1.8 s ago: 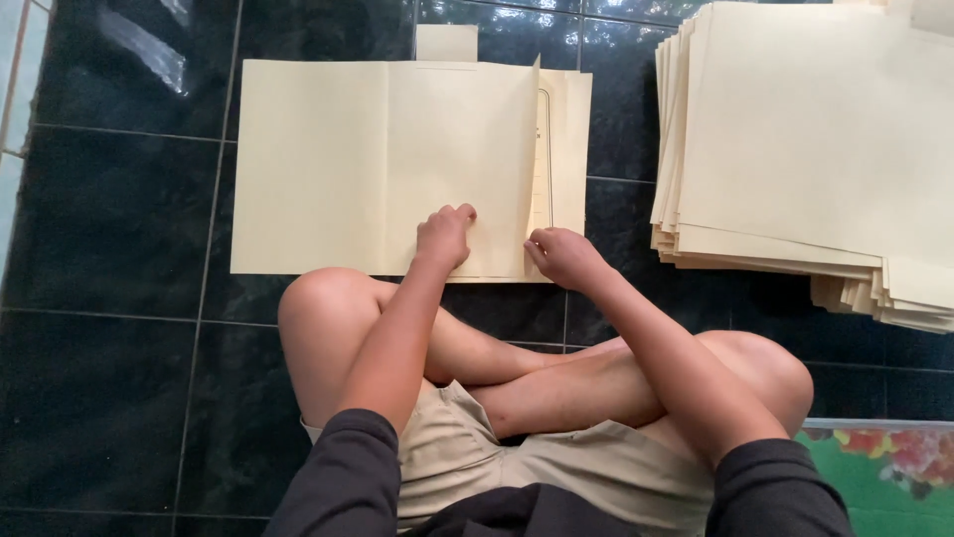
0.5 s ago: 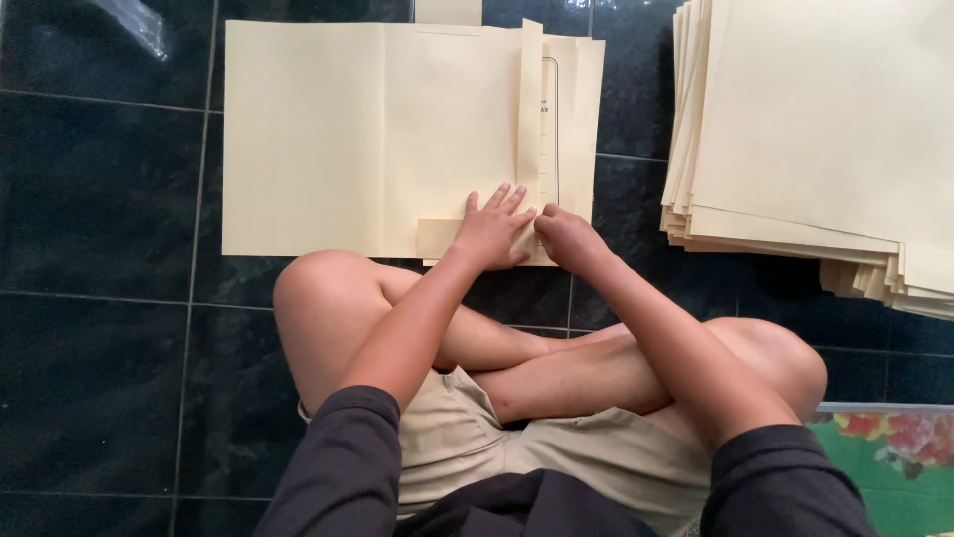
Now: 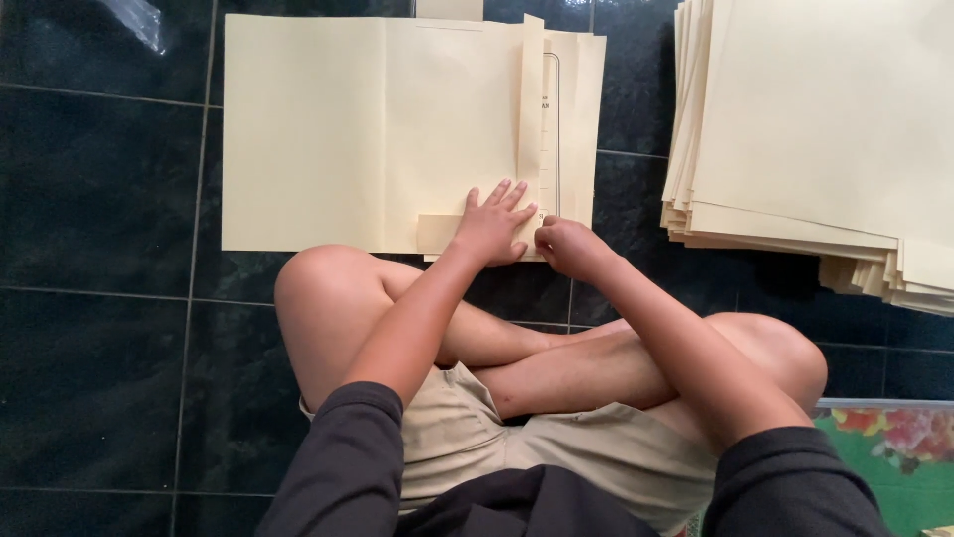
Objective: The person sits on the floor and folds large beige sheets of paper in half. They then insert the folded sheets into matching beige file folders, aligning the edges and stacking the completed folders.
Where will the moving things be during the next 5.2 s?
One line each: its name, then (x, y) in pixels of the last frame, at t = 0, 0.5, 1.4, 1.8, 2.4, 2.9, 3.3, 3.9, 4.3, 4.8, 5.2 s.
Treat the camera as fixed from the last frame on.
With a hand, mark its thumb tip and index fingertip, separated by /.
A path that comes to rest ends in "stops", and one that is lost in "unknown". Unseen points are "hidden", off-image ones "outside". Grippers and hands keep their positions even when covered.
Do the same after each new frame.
beige printed paper folder: (383, 136) (382, 136) (386, 146) (386, 150) (390, 163) (379, 170) (382, 168) (386, 165) (387, 166) (386, 161) (420, 158)
left hand: (523, 246)/(532, 208) (522, 245)/(531, 208) (526, 244)/(528, 195) (525, 246)/(530, 190) (528, 172)/(532, 149) (533, 155)/(526, 119) (536, 150)/(525, 109) (539, 147)/(528, 106) (539, 149)/(529, 106) (525, 147)/(533, 143) (521, 201)/(494, 157)
right hand: (540, 252)/(545, 250) (543, 273)/(545, 268) (544, 221)/(549, 222) (548, 181)/(552, 187) (547, 131)/(550, 135) (534, 91)/(537, 96) (534, 65)/(534, 66) (538, 50)/(535, 49) (537, 48)/(534, 47) (544, 139)/(553, 106) (552, 211)/(577, 199)

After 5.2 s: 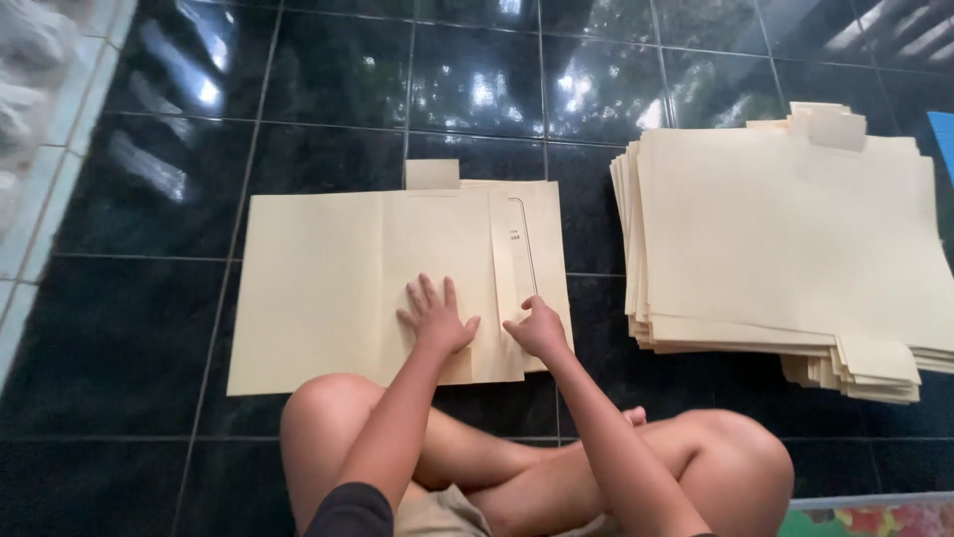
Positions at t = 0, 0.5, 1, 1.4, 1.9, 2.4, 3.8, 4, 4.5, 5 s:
beige printed paper folder: (382, 289) (422, 322) (424, 337) (424, 343) (422, 344) (422, 344) (427, 334) (422, 326) (427, 309) (423, 298)
left hand: (474, 318)/(447, 283) (478, 352)/(478, 317) (464, 305)/(451, 278) (467, 299)/(456, 275) (466, 296)/(448, 246) (468, 285)/(453, 246) (469, 286)/(444, 250) (470, 312)/(455, 269) (448, 333)/(411, 293) (451, 327)/(397, 292)
right hand: (503, 324)/(525, 311) (521, 317)/(524, 299) (495, 296)/(502, 276) (489, 242)/(515, 222) (487, 260)/(477, 248) (484, 264)/(466, 249) (481, 291)/(460, 263) (479, 309)/(457, 283) (550, 321)/(565, 308) (541, 311)/(548, 298)

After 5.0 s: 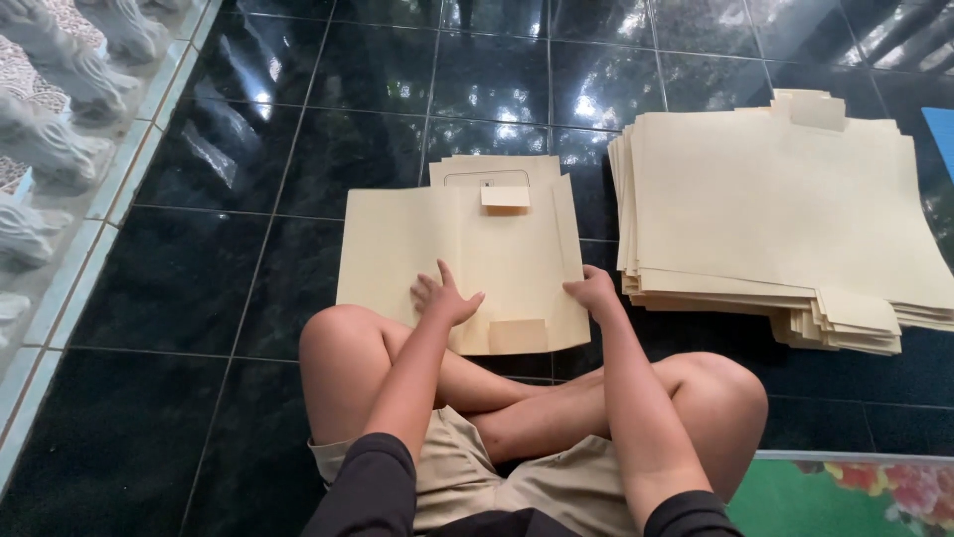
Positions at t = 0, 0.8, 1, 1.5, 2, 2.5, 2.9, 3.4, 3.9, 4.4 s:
beige printed paper folder: (459, 268) (468, 237) (473, 233) (474, 227) (459, 242) (504, 240) (521, 239) (529, 233) stops
left hand: (483, 292)/(437, 262) (463, 286)/(432, 255) (462, 283)/(440, 247) (510, 304)/(518, 267) (453, 271)/(389, 261) (492, 284)/(489, 248) (519, 290)/(519, 287) (502, 316)/(491, 283) (487, 296)/(474, 266) (481, 299)/(465, 260)
right hand: (565, 285)/(572, 276) (565, 272)/(572, 259) (564, 273)/(569, 258) (558, 277)/(570, 260) (560, 279)/(577, 262) (551, 276)/(569, 258) (588, 240)/(581, 260) (571, 268)/(582, 244) (502, 294)/(501, 289) (487, 280)/(486, 282)

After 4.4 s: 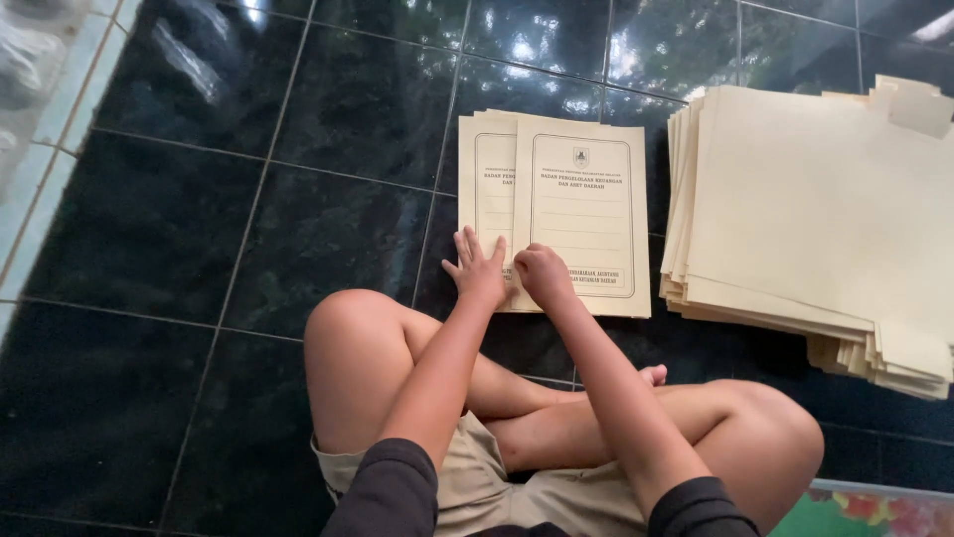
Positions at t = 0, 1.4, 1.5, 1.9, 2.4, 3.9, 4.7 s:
beige printed paper folder: (581, 216) (571, 201) (571, 200) (571, 200) (577, 212) (591, 225) (591, 219)
left hand: (513, 287)/(501, 239) (500, 259)/(504, 250) (500, 260)/(503, 251) (503, 254)/(503, 249) (510, 257)/(515, 257) (505, 294)/(519, 267) (509, 252)/(469, 216)
right hand: (520, 264)/(518, 266) (520, 145)/(518, 151) (516, 139)/(515, 144) (516, 139)/(512, 141) (522, 201)/(523, 205) (519, 305)/(521, 303) (628, 259)/(654, 243)

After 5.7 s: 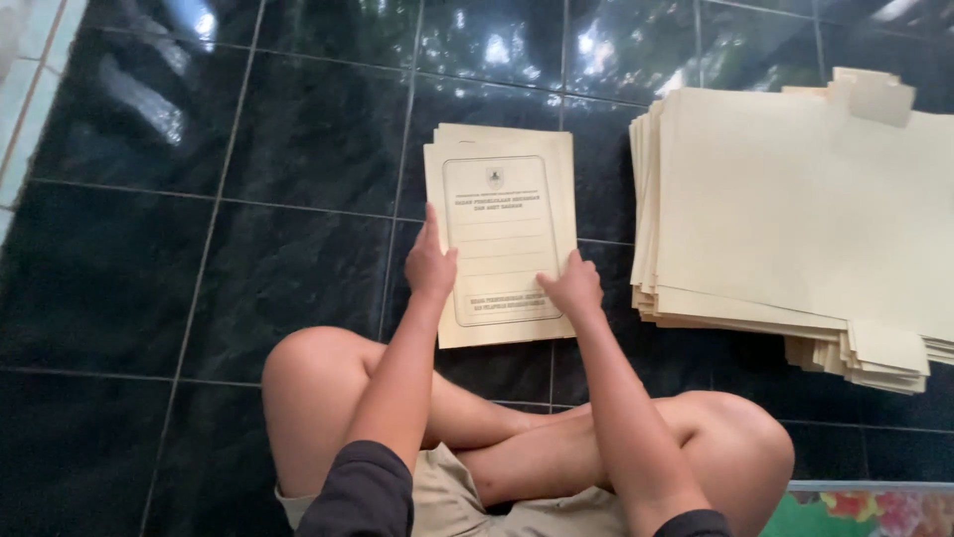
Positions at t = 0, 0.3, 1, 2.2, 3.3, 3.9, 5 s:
beige printed paper folder: (499, 242) (503, 238) (507, 233) (451, 222) stops
beige printed paper folder: (817, 201) (817, 201) (817, 201) (772, 243) (483, 201) (533, 199) (555, 214)
left hand: (455, 253)/(431, 207) (471, 289)/(441, 226) (485, 292)/(456, 245) (677, 299)/(640, 272) (437, 269)/(411, 240) (489, 333)/(491, 280) (472, 322)/(473, 295)
right hand: (538, 278)/(571, 258) (540, 277)/(567, 248) (540, 270)/(578, 253) (702, 282)/(700, 287) (498, 327)/(513, 291) (534, 316)/(554, 279) (497, 295)/(497, 292)

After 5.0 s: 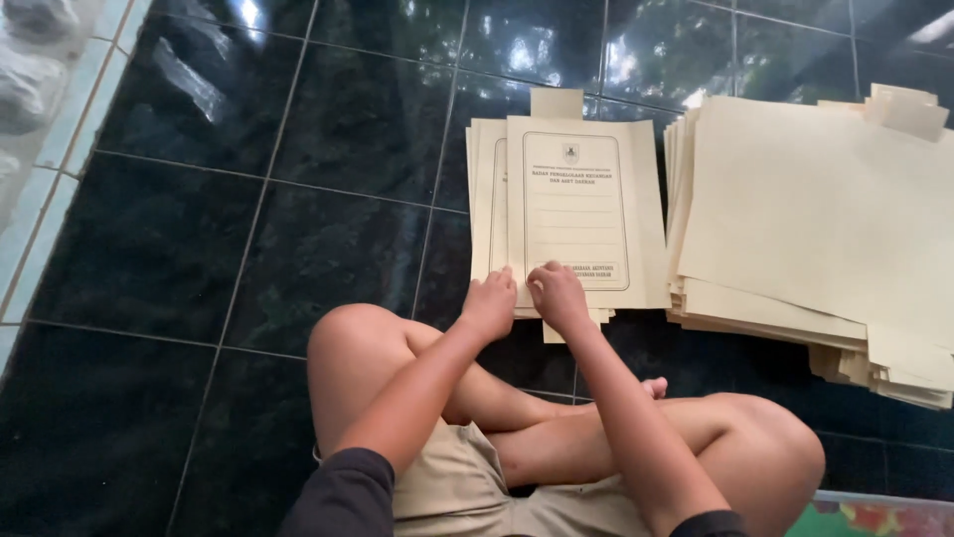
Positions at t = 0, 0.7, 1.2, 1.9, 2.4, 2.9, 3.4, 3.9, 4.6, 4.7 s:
beige printed paper folder: (584, 213) (572, 211) (569, 202) (563, 198) (564, 198) (567, 210) (576, 211) stops
left hand: (506, 309)/(507, 284) (518, 306)/(510, 289) (517, 287)/(509, 281) (510, 287)/(501, 278) (504, 288)/(501, 271) (512, 297)/(496, 255) (514, 312)/(509, 256) (501, 302)/(511, 265) (504, 296)/(508, 262) (509, 301)/(507, 261)
right hand: (531, 285)/(531, 282) (508, 231)/(509, 235) (502, 176)/(504, 182) (495, 134)/(497, 139) (494, 161)/(497, 164) (503, 212)/(501, 216) (511, 268)/(510, 270) (514, 304)/(511, 305) (571, 302)/(569, 297) (596, 303)/(599, 299)

